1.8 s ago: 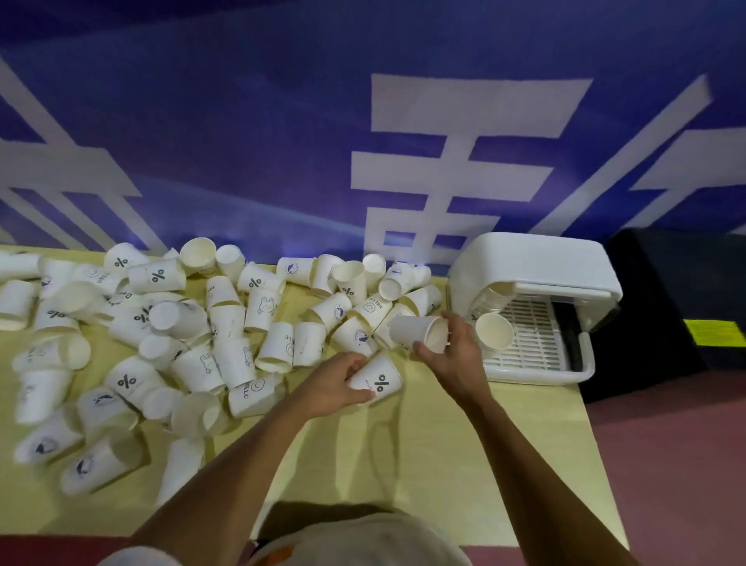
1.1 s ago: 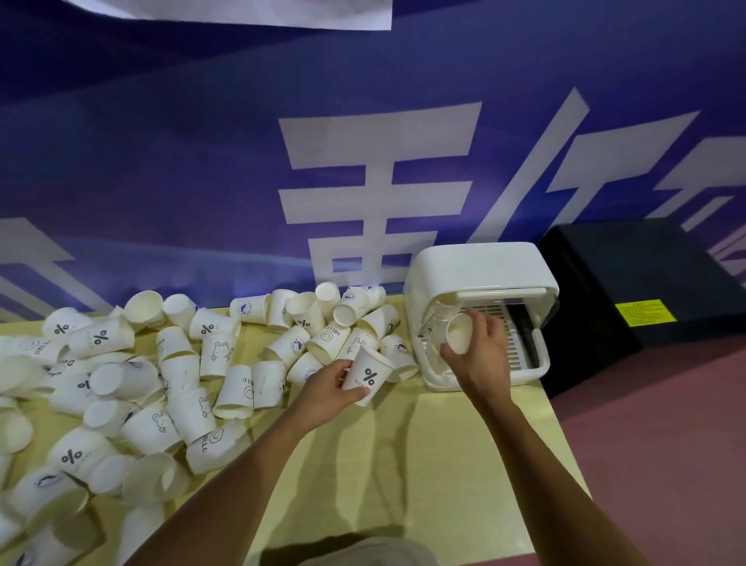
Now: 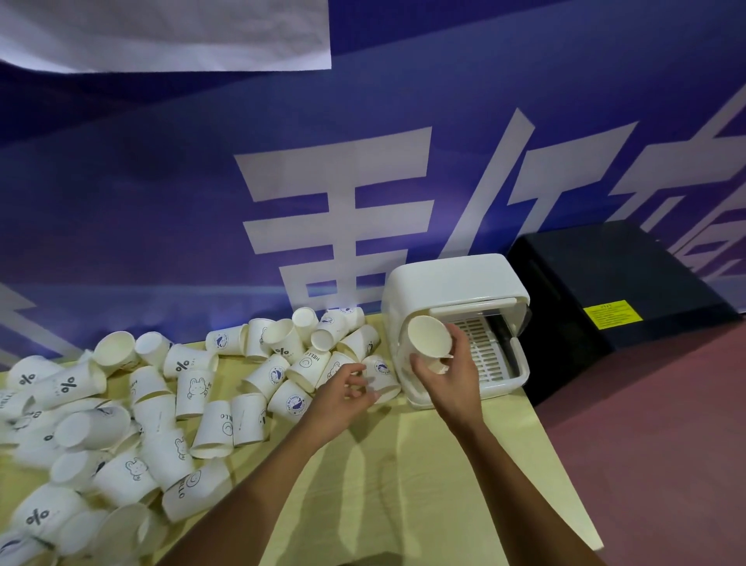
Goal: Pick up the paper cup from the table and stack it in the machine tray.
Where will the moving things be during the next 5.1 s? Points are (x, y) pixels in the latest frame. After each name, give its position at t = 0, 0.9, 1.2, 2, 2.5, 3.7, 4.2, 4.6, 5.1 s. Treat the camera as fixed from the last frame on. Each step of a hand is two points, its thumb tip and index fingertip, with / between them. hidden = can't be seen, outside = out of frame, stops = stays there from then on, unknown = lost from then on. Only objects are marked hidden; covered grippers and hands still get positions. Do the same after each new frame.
paper cup with percent sign: (428, 342) (424, 360) (424, 360) (424, 360) (424, 360) (424, 360) (424, 360) hidden hidden
paper cup with bunny drawing: hidden hidden outside outside outside outside (59, 390) (284, 367) (386, 374)
white paper cup: outside outside outside outside outside outside (137, 368) (381, 348) (430, 354)
left hand: (380, 392)/(369, 368) (361, 404)/(348, 384) (314, 418)/(301, 402) outside outside outside (92, 396)/(54, 375) (301, 384)/(280, 344) (394, 394)/(373, 359)
right hand: (412, 356)/(441, 327) (409, 383)/(445, 348) (343, 394)/(344, 367) outside outside outside (105, 392)/(141, 358) (360, 366)/(395, 329) (419, 374)/(442, 337)

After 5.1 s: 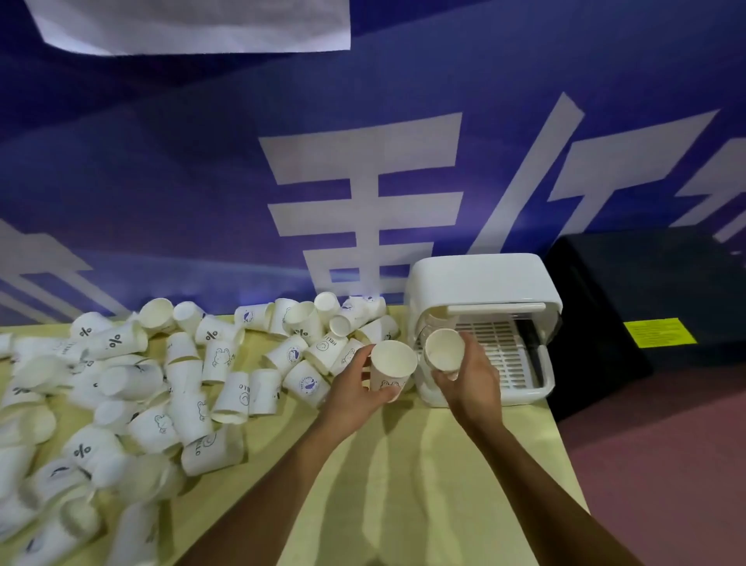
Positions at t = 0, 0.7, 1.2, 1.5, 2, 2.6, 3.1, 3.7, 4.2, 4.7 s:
paper cup with bunny drawing: (392, 368) (407, 344) (452, 337) (446, 344) (446, 353) (439, 351) stops
white paper cup: (134, 534) (134, 534) (134, 534) (134, 534) (134, 534) (134, 534) (134, 534) (138, 529) (142, 506) (262, 417)
white printed paper cup: (149, 478) (149, 478) (149, 478) (149, 478) (149, 478) (149, 478) (149, 478) (150, 476) (144, 452) (297, 361)
left hand: (399, 389)/(383, 351) (413, 364)/(398, 331) (401, 364)/(392, 338) (388, 360)/(388, 341) (381, 361)/(380, 342) (357, 363)/(355, 343) (220, 414)/(218, 395) (137, 533)/(104, 521) (148, 515)/(124, 494) (273, 426)/(244, 416)
right hand: (430, 371)/(458, 337) (399, 349)/(418, 318) (441, 350)/(463, 317) (435, 360)/(460, 327) (436, 370)/(457, 337) (430, 373)/(442, 345) (256, 424)/(258, 397) (132, 504)/(146, 442) (123, 481)/(139, 428) (279, 384)/(301, 336)

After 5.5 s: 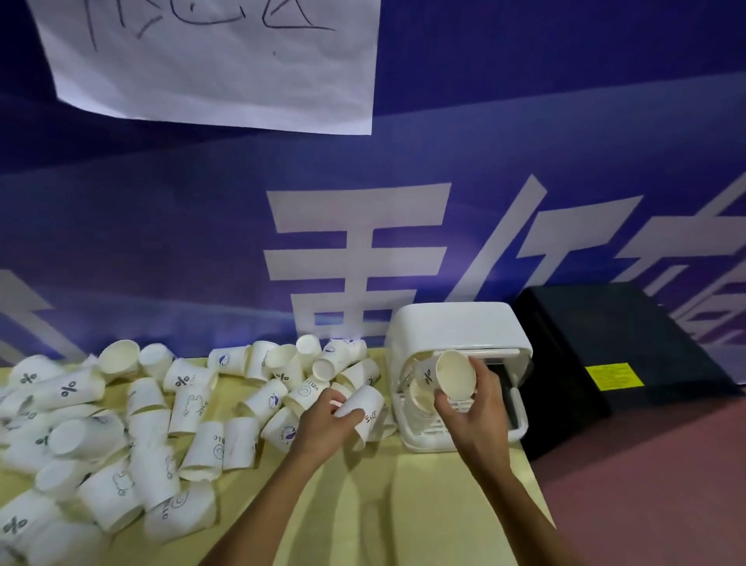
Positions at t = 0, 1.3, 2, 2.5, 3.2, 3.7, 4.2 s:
white paper cup: (362, 412) (374, 430) (441, 387) (430, 394) (422, 396) stops
white printed paper cup: (446, 376) (431, 398) hidden hidden hidden hidden hidden
left hand: (362, 413)/(347, 406) (399, 426)/(374, 412) (354, 453)/(351, 448) (336, 454)/(334, 450) (162, 542)/(146, 518) outside outside
right hand: (436, 395)/(465, 360) (387, 463)/(383, 409) (423, 404)/(453, 380) (431, 422)/(451, 394) (229, 536)/(236, 487) outside/(65, 541) outside/(39, 523)

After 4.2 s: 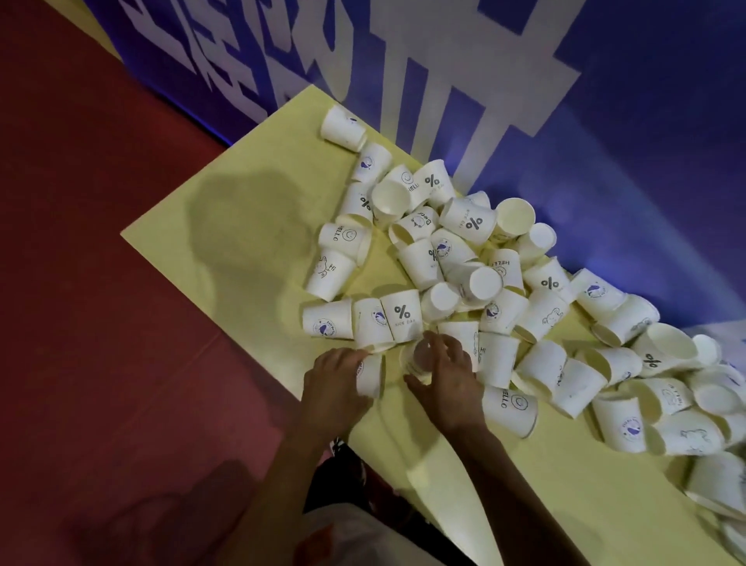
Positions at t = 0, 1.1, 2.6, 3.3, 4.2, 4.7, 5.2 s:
paper cup with blue logo: (364, 376) (609, 480) outside outside outside outside outside
paper cup with black drawing: (422, 356) (693, 510) outside outside outside hidden hidden
left hand: (373, 403)/(368, 352) (623, 515)/(609, 449) outside outside outside outside outside
right hand: (406, 378)/(427, 332) (691, 553)/outside outside outside outside outside outside

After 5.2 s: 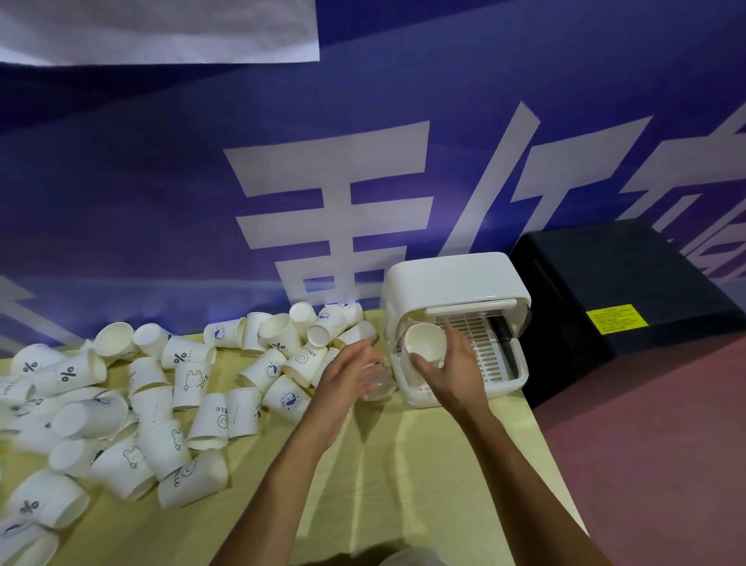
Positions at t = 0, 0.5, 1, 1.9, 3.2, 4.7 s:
paper cup with percent sign: hidden hidden outside outside outside (316, 372)
white paper cup: hidden outside outside outside outside (392, 344)
left hand: (373, 348)/(373, 342) (260, 341)/(314, 340) (104, 396)/(169, 387) outside outside (308, 363)/(310, 362)
right hand: (413, 356)/(444, 325) (397, 356)/(418, 331) (205, 401)/(217, 363) outside outside (379, 361)/(408, 322)

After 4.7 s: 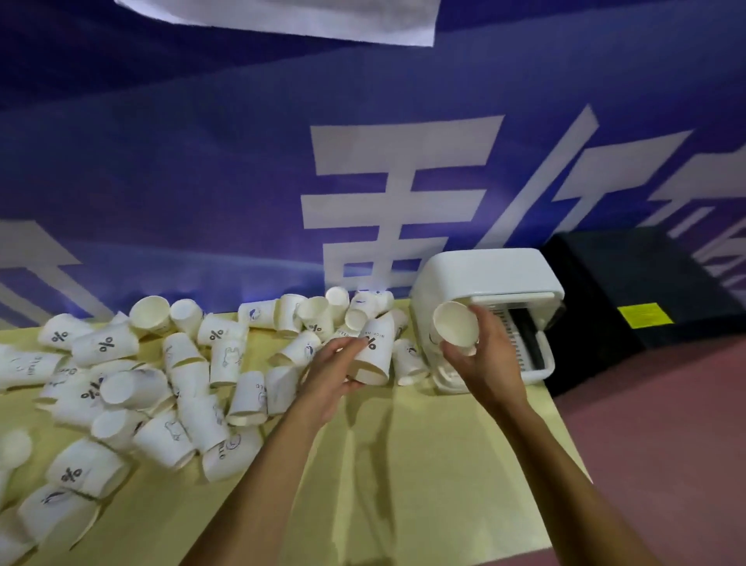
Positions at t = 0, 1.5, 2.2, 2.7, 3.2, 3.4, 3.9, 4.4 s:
paper cup with percent sign: (373, 350) (414, 360) (414, 367) (531, 331) (492, 339) (489, 346) stops
white paper cup: (455, 326) (490, 344) (511, 345) (511, 345) hidden hidden hidden hidden
left hand: (365, 341)/(363, 342) (411, 347)/(408, 351) (414, 339)/(414, 344) (422, 375)/(409, 363) (432, 383)/(419, 369) (423, 386)/(408, 373) (369, 390)/(358, 381) (335, 380)/(330, 391)
right hand: (440, 342)/(466, 306) (480, 363)/(495, 337) (434, 384)/(418, 339) (514, 342)/(545, 315) (486, 354)/(505, 325) (487, 360)/(506, 329) (408, 392)/(410, 368) (358, 377)/(378, 346)

